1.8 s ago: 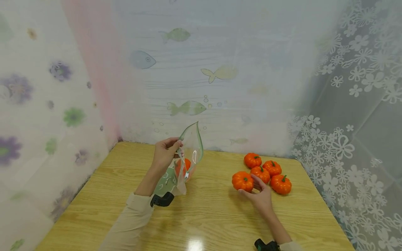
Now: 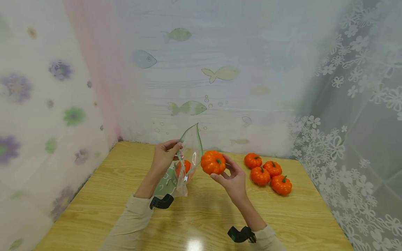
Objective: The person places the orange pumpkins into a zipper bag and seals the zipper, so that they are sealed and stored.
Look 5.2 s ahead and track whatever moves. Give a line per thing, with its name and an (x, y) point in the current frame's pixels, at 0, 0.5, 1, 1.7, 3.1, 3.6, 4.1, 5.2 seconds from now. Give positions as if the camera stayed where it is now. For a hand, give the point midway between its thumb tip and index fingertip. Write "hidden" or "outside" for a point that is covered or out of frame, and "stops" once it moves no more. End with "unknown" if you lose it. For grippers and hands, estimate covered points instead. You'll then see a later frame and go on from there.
small orange pumpkin: (213, 163) (207, 160) (202, 158) (198, 155) (197, 151) stops
right hand: (215, 164) (210, 162) (205, 159) (201, 155) (199, 151) (198, 150) (195, 150) (194, 149)

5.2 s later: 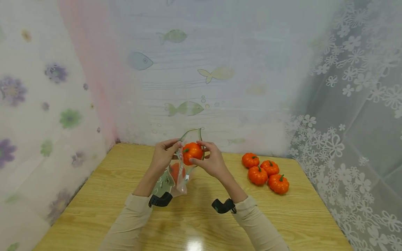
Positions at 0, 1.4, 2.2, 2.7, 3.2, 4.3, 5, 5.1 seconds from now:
small orange pumpkin: (192, 153) (188, 153) (182, 162) (181, 164) stops
small orange pumpkin: (258, 176) (258, 176) (257, 175) (251, 175) stops
left hand: (179, 141) (175, 136) (173, 137) stops
right hand: (191, 150) (248, 166) (258, 173) (255, 173) (253, 173) stops

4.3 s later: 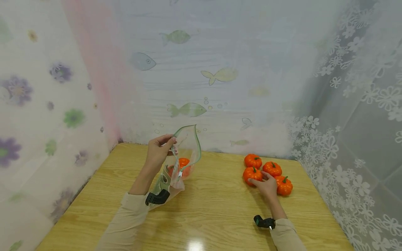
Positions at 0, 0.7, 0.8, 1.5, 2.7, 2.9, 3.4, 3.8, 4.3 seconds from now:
small orange pumpkin: (252, 176) (253, 174) (253, 174) (250, 168) (240, 170) (238, 168) (228, 168) (222, 168) (211, 159)
right hand: (253, 175) (254, 173) (254, 173) (251, 169) (242, 170) (240, 170) (230, 169) (224, 169) (213, 161)

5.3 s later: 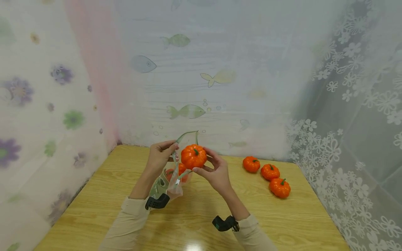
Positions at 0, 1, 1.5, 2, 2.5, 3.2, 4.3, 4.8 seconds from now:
clear zipper bag with green trim: (177, 169) (175, 169) (175, 170) (177, 169) (176, 169) (177, 168) (178, 168) (184, 179)
small orange pumpkin: (181, 172) hidden hidden hidden hidden hidden (180, 175) (185, 186)
small orange pumpkin: (193, 157) (189, 156) (187, 156) (190, 155) (189, 156) (189, 157) (184, 155) (186, 165)
right hand: (196, 157) (190, 154) (188, 154) (190, 154) (190, 154) (190, 154) (195, 148) (217, 161)

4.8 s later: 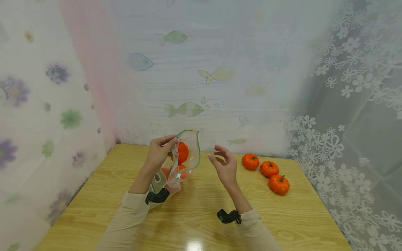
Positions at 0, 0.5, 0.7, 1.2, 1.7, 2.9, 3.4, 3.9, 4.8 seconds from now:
small orange pumpkin: (279, 184) (279, 184) (279, 184) (279, 184) (279, 184) (279, 185) (279, 186) (276, 184) (250, 182)
right hand: (210, 151) (232, 162) (246, 167) (272, 174) (282, 178) (281, 183) (281, 185) (277, 183) (251, 180)

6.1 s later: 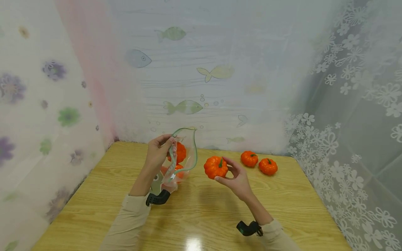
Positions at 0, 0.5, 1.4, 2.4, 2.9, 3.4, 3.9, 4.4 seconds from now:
small orange pumpkin: (215, 168) (210, 162) (200, 155) (190, 150) (186, 149) stops
right hand: (217, 167) (211, 162) (201, 154) (190, 149) (188, 148) (187, 149) stops

